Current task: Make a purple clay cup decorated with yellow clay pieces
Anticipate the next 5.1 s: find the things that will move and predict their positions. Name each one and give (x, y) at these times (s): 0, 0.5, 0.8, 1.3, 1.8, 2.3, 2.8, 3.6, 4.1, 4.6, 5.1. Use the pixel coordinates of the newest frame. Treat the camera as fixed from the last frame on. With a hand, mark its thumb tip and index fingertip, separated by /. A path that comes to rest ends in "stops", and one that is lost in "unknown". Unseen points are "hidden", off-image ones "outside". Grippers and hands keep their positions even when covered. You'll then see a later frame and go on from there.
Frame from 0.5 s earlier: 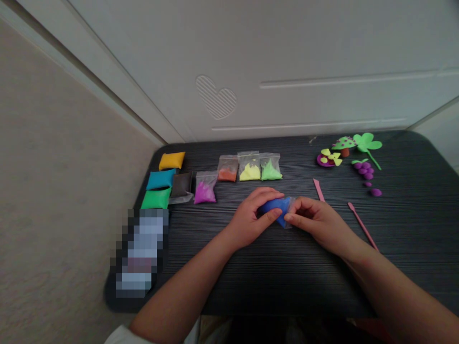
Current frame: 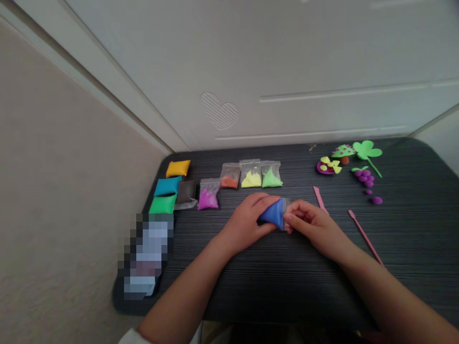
bag of blue clay: (274, 213) (208, 163) (212, 168) (208, 168) stops
bag of purple clay: (209, 196) (209, 196) (209, 196) (212, 196) (212, 200) (271, 209) (277, 206) (280, 205) (280, 208) (275, 210) (273, 206)
left hand: (275, 223)/(279, 199) (213, 171)/(209, 158) (209, 175)/(213, 160) (219, 201)/(206, 195) (219, 206)/(207, 206) (256, 217)/(258, 195) (273, 214)/(276, 197) (272, 204)/(269, 194) (285, 223)/(283, 233) (277, 226)/(275, 238) (277, 226)/(276, 237)
right hand: (286, 216)/(288, 221) (301, 200)/(299, 202) (298, 202)/(297, 203) (297, 202)/(297, 204) (297, 203)/(297, 204) (300, 205)/(294, 198) (296, 205)/(293, 210) (296, 209)/(303, 215) (284, 230)/(291, 234) (291, 220)/(296, 225) (294, 221)/(282, 218)

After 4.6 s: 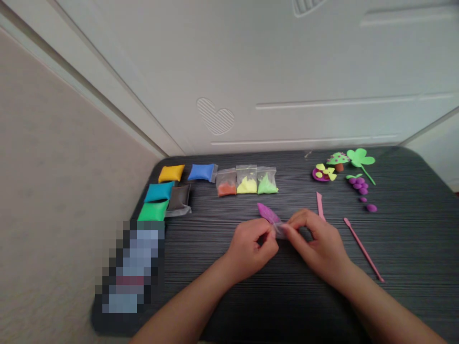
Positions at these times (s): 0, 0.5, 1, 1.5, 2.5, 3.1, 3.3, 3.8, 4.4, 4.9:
bag of purple clay: (270, 217) (268, 213) (275, 215) (276, 216) (275, 226) (262, 208) (264, 210) (267, 213) (249, 205) (201, 210)
small piece of purple clay: hidden hidden hidden hidden hidden (313, 204) (299, 216) (308, 223) (342, 216) (322, 212)
left hand: (272, 234)/(270, 247) (272, 234)/(272, 246) (263, 208)/(270, 209) (269, 212)/(273, 210) (277, 223)/(276, 221) (256, 202)/(258, 203) (259, 204)/(261, 204) (262, 207)/(264, 207) (242, 200)/(245, 199) (199, 212)/(191, 202)
right hand: (287, 228)/(291, 233) (290, 229)/(277, 226) (293, 223)/(282, 215) (290, 223)/(282, 218) (281, 231)/(279, 231) (318, 202)/(316, 194) (306, 209)/(294, 204) (289, 227)/(286, 216) (333, 192)/(342, 212) (319, 196)/(312, 206)

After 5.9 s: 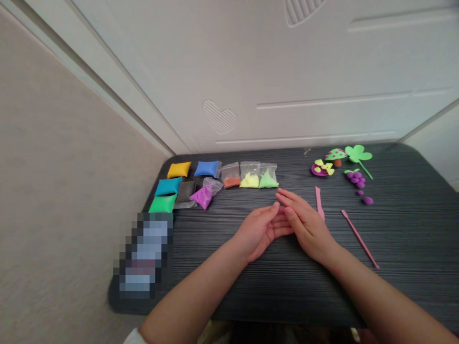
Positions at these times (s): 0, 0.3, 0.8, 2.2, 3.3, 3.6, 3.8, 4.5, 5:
small piece of purple clay: (288, 202) (281, 204) (269, 206) (277, 208) hidden hidden (275, 244) (256, 211) hidden
left hand: (281, 205)/(292, 210) (276, 209)/(279, 208) (270, 202)/(275, 200) (278, 210)/(282, 202) (264, 205)/(294, 192) (291, 209)/(305, 198) (269, 214)/(287, 221) (259, 209)/(263, 199) (243, 204)/(246, 206)
right hand: (286, 213)/(275, 197) (276, 222)/(271, 196) (284, 218)/(280, 195) (283, 218)/(272, 204) outside/(207, 279) (251, 272)/(250, 208) (294, 236)/(284, 198) (306, 221)/(298, 206) (369, 204)/(372, 197)

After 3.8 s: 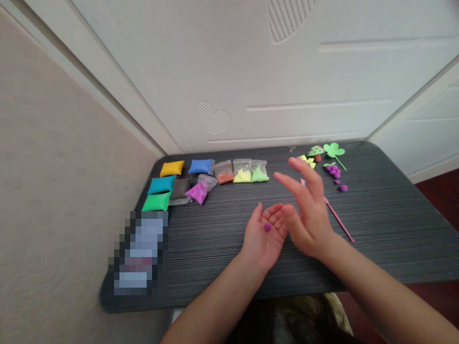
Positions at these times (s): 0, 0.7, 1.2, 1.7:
small piece of purple clay: (268, 227) (250, 200) hidden hidden
oval purple clay ball: (343, 187) (343, 187) (342, 187) (326, 186)
left hand: (261, 203)/(277, 206) (252, 197)/(256, 189) (237, 195)/(240, 197) (238, 196)/(241, 197)
right hand: (283, 208)/(274, 179) (293, 204)/(286, 192) (344, 190)/(346, 186) (326, 188)/(325, 188)

